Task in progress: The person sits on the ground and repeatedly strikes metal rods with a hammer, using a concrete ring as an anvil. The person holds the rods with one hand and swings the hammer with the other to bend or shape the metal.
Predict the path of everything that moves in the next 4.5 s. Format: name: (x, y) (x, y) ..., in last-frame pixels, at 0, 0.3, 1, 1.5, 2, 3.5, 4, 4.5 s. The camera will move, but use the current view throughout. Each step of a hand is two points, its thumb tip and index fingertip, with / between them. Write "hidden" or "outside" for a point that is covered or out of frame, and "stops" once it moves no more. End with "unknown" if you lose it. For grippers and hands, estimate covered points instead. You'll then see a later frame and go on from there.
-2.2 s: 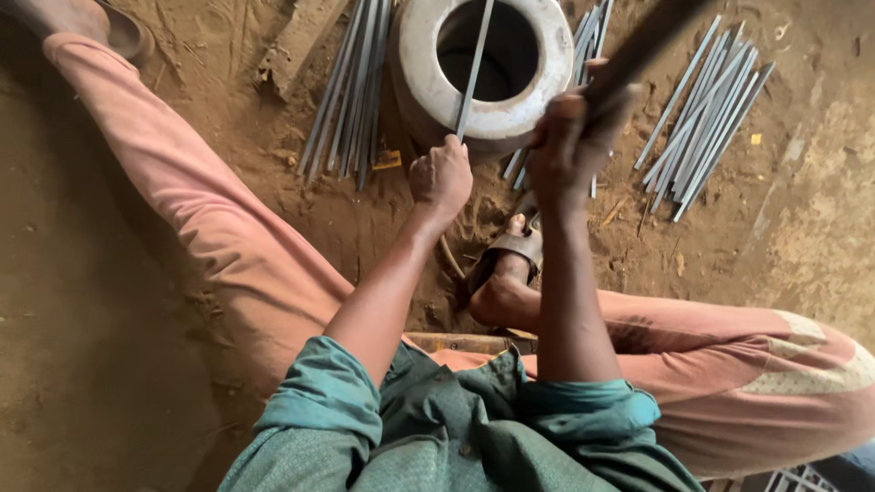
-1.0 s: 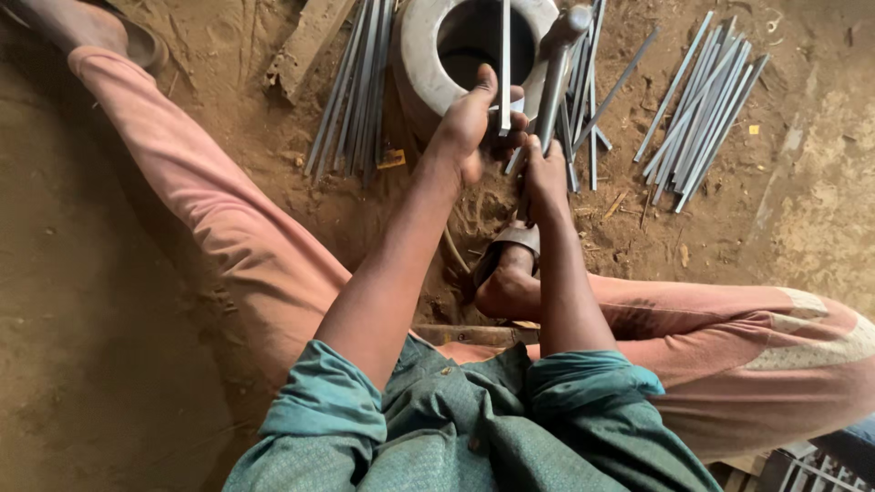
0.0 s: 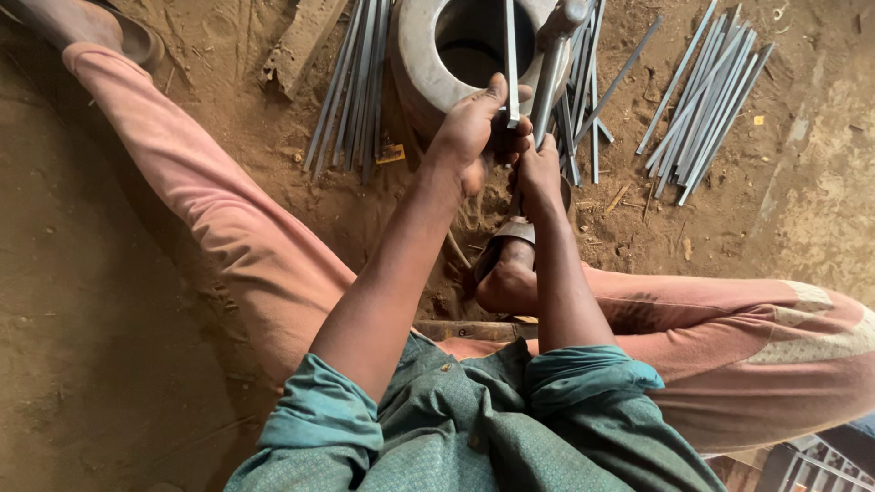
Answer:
steel-handled hammer: (545, 93) (545, 92) (602, 96) (779, 40) (722, 72) (587, 58) (550, 95) (550, 93)
thin square metal rod: (511, 48) (510, 40) (457, 51) (538, 132) (515, 175) (460, 73) (493, 37) (511, 19)
left hand: (496, 80)/(524, 95) (505, 76)/(526, 90) (412, 140)/(414, 146) (464, 111)/(445, 58) (481, 228)/(474, 217) (453, 152)/(457, 163) (494, 66)/(517, 79) (500, 25)/(546, 57)
right hand: (525, 134)/(524, 141) (526, 130)/(525, 142) (615, 99)/(589, 108) (762, 88)/(723, 82) (729, 91)/(688, 82) (565, 87)/(556, 100) (539, 111)/(530, 126) (539, 114)/(531, 135)

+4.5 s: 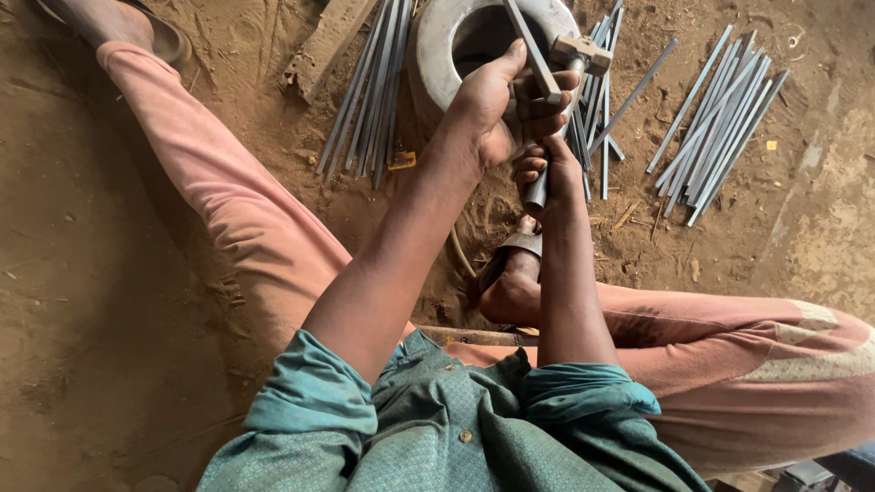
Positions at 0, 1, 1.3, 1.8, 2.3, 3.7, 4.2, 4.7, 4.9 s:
thin square metal rod: (526, 36) (520, 43) (521, 41) (526, 48) (528, 54) (531, 58) (527, 63) (521, 67) (507, 83)
left hand: (515, 41)/(559, 73) (513, 53)/(542, 58) (515, 46)/(541, 63) (519, 52)/(536, 72) (519, 53)/(533, 72) (520, 63)/(544, 69) (522, 62)/(542, 78) (515, 69)/(536, 79) (511, 102)/(526, 112)
right hand: (551, 129)/(542, 149) (552, 129)/(542, 144) (550, 129)/(544, 146) (546, 126)/(542, 147) (550, 123)/(543, 135) (551, 122)/(543, 141) (554, 120)/(544, 141) (555, 122)/(538, 135) (546, 118)/(526, 129)

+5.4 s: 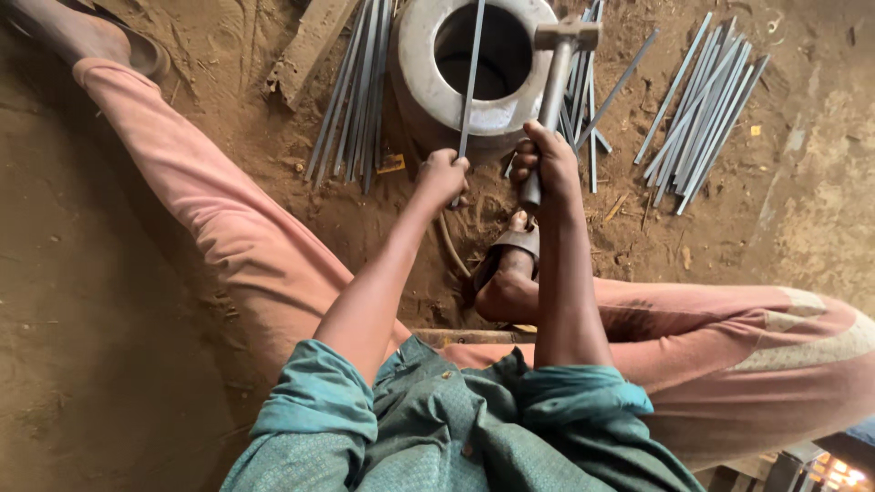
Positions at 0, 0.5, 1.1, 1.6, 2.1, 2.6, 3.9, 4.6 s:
steel-handled hammer: (552, 98) (615, 55) (552, 105) (553, 108) (563, 101) (552, 84) (545, 102) (617, 55)
thin square metal rod: (470, 85) (473, 80) (479, 87) (501, 69) (486, 78) (478, 85) (506, 60) (483, 88)
left hand: (465, 158)/(465, 169) (469, 133)/(474, 159) (478, 115)/(493, 134) (495, 77)/(528, 90) (492, 122)/(495, 140) (477, 136)/(471, 158) (495, 68)/(517, 96) (469, 140)/(471, 168)
right hand: (533, 116)/(533, 128) (571, 88)/(580, 69) (537, 135)/(535, 147) (536, 135)/(534, 149) (549, 123)/(536, 136) (529, 108)/(524, 111) (532, 136)/(527, 148) (592, 84)/(577, 86)

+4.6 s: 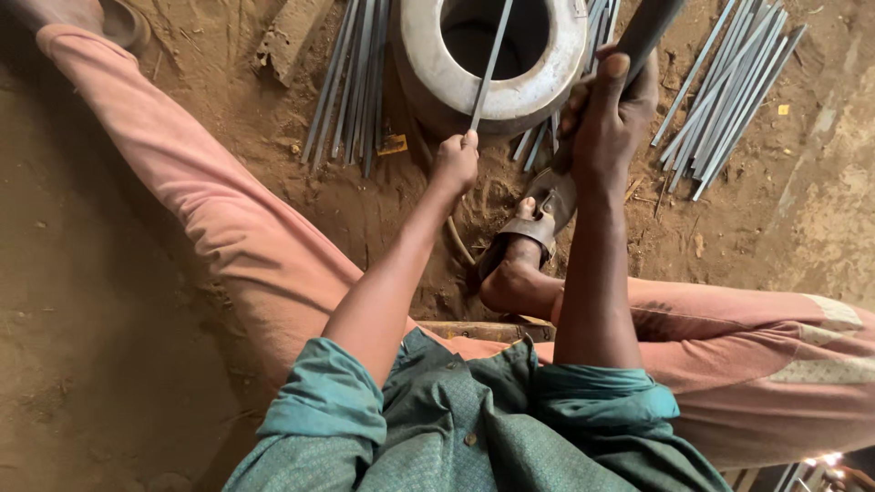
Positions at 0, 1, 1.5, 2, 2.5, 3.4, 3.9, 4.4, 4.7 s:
steel-handled hammer: (645, 30) (557, 82) (553, 83) (554, 82) (587, 70) (647, 3) (585, 21) (565, 76) (580, 77)
thin square metal rod: (492, 61) (497, 61) (499, 41) (512, 41) (497, 7) (496, 41) (493, 43) (501, 46) (527, 42)
left hand: (476, 119)/(478, 148) (489, 101)/(513, 111) (491, 67)/(507, 74) (504, 65)/(529, 72) (485, 93)/(491, 121) (478, 114)/(478, 142) (477, 114)/(484, 147) (481, 88)/(515, 102) (517, 58)/(553, 84)
right hand: (616, 64)/(598, 64) (544, 109)/(536, 118) (537, 113)/(529, 132) (537, 113)/(528, 128) (583, 92)/(553, 114) (597, 92)/(573, 103) (570, 88)/(552, 111) (552, 111)/(543, 131) (556, 108)/(542, 119)

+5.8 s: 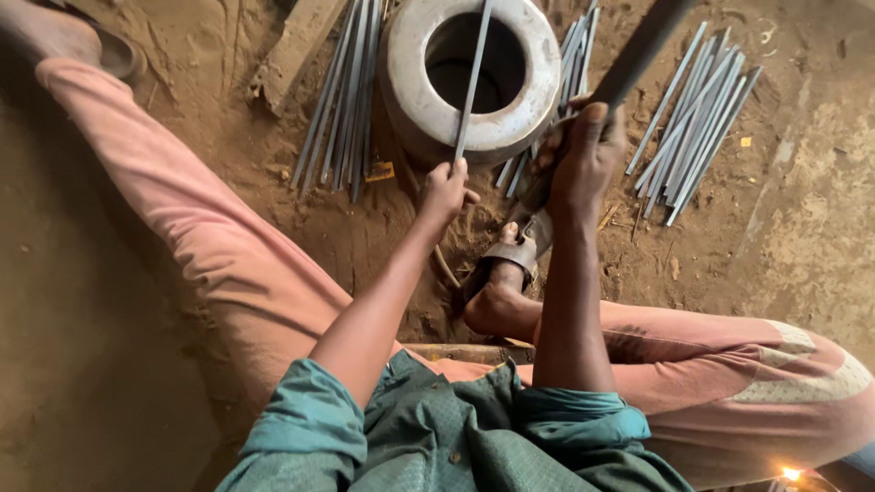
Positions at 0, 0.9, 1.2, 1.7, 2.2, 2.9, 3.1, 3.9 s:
steel-handled hammer: (636, 57) (540, 104) (549, 113) (545, 107) (547, 97) (543, 100) stops
thin square metal rod: (473, 82) (470, 81) (476, 103) (503, 106) stops
left hand: (464, 157)/(467, 179) (456, 152)/(462, 175) (462, 146)/(490, 165) (494, 122)/(536, 134) (482, 96)/(540, 123) (508, 90)/(541, 114) (502, 98)/(541, 111) (492, 87)/(549, 109)
right hand: (598, 109)/(573, 116) (523, 147)/(512, 169) (533, 145)/(520, 167) (525, 148)/(512, 155) (524, 144)/(511, 157) (515, 145)/(509, 153) (514, 153)/(511, 152) (511, 145)/(509, 153)

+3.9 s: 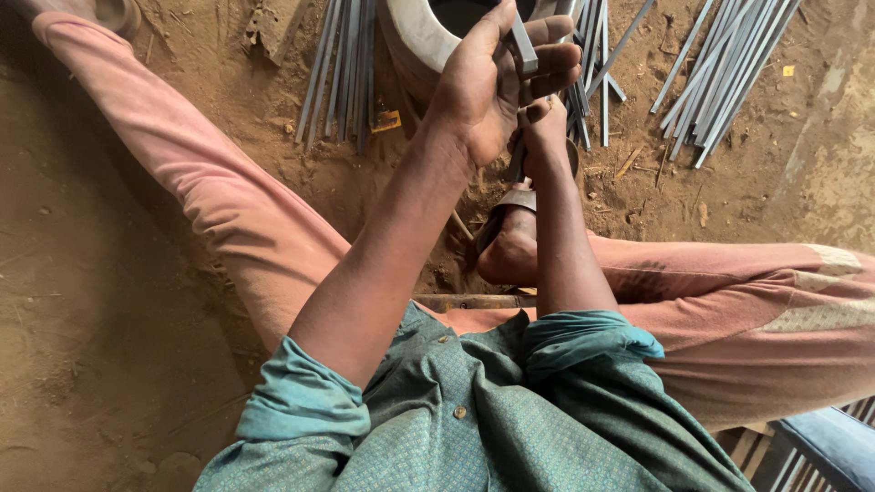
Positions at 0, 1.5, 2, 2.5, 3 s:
steel-handled hammer: (558, 38) (500, 36) (557, 51) (513, 61) (522, 52)
thin square metal rod: (518, 27) (471, 4) (464, 14) (450, 50) (448, 28)
left hand: (500, 9)/(563, 32) (474, 81)/(479, 119) (465, 102)/(466, 123) (437, 124)/(417, 106) (420, 173)/(397, 153)
right hand: (525, 88)/(523, 97) (509, 73)/(503, 95) (537, 79)/(529, 104) (498, 90)/(500, 113) (499, 64)/(506, 73)

